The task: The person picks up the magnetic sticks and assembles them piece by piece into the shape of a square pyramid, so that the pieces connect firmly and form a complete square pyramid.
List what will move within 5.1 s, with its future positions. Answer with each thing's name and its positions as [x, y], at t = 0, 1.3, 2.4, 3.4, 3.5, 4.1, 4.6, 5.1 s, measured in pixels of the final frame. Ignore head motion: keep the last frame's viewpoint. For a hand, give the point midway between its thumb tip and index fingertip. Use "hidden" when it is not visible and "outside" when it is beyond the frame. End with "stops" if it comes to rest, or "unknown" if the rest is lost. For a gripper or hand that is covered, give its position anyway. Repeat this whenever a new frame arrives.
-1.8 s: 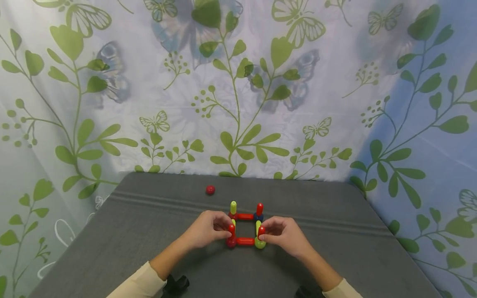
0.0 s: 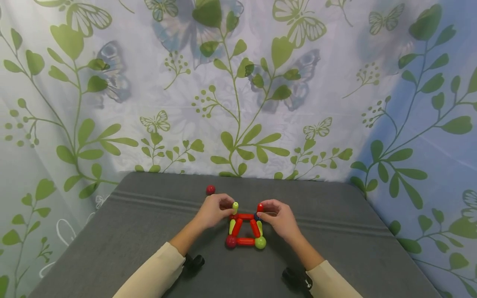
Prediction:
red magnetic ball: [211, 190] [211, 190] [211, 189] [211, 190] [212, 190] [215, 193] [229, 199] [239, 207]
left hand: [238, 210] [243, 217] [213, 189] [216, 190] [216, 190] [220, 194] [234, 201] [246, 209]
right hand: [261, 211] [256, 217] [265, 234] [263, 244] stops

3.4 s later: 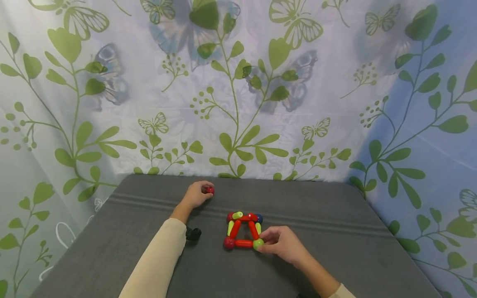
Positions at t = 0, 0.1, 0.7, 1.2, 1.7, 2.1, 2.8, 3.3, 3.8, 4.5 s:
red magnetic ball: [210, 191] [210, 191] [214, 195] [228, 200] [238, 208] [244, 214] stops
left hand: [215, 191] [215, 191] [219, 195] [233, 202] [244, 210] [250, 216] [245, 221] [240, 233] stops
right hand: [262, 245] [261, 245] [262, 245] [262, 245] [262, 245] [261, 245] [260, 239] [258, 234] [254, 229] [253, 235]

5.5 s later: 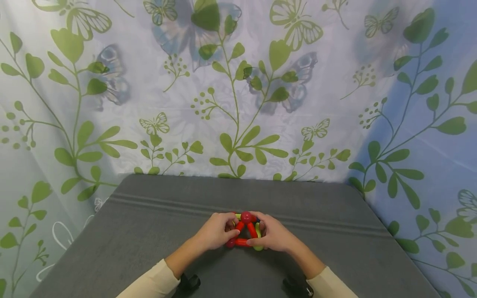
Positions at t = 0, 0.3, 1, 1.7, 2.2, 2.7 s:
red and green magnetic stick-and-ball structure: [245, 230] [244, 230] [244, 231] [243, 230] [243, 227] [244, 219]
red magnetic ball: [246, 217] [244, 217] [245, 217] [244, 217] [245, 213] [246, 206]
left hand: [242, 232] [240, 231] [240, 232] [235, 236] [233, 238] [234, 229]
right hand: [249, 229] [249, 227] [252, 221] [258, 227] [259, 241] [260, 233]

